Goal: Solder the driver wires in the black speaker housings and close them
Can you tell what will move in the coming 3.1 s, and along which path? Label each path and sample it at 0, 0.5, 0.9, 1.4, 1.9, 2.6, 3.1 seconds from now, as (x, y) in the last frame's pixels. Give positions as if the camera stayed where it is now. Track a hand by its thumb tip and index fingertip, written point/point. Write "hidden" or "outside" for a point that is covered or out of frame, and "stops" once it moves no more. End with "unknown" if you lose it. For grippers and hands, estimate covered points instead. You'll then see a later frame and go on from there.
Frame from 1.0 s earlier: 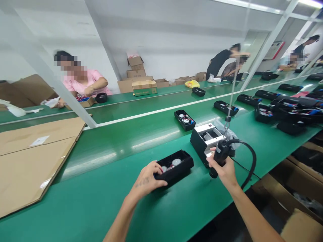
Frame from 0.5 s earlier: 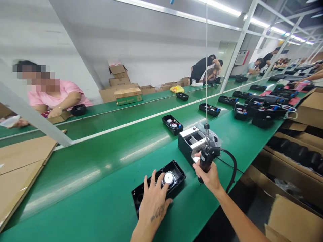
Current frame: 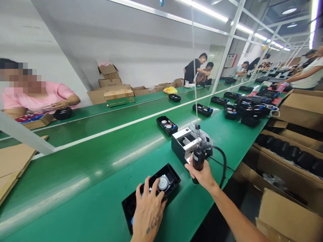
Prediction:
black corded electric screwdriver: (198, 162) (196, 163) (194, 164) (219, 142) (201, 161) (187, 167) (176, 179)
left hand: (162, 198)/(162, 197) (162, 198)/(163, 197) (164, 199)/(164, 196) (161, 197)/(163, 196) (164, 200)/(164, 197) (164, 198)/(165, 195) (164, 198)/(166, 190)

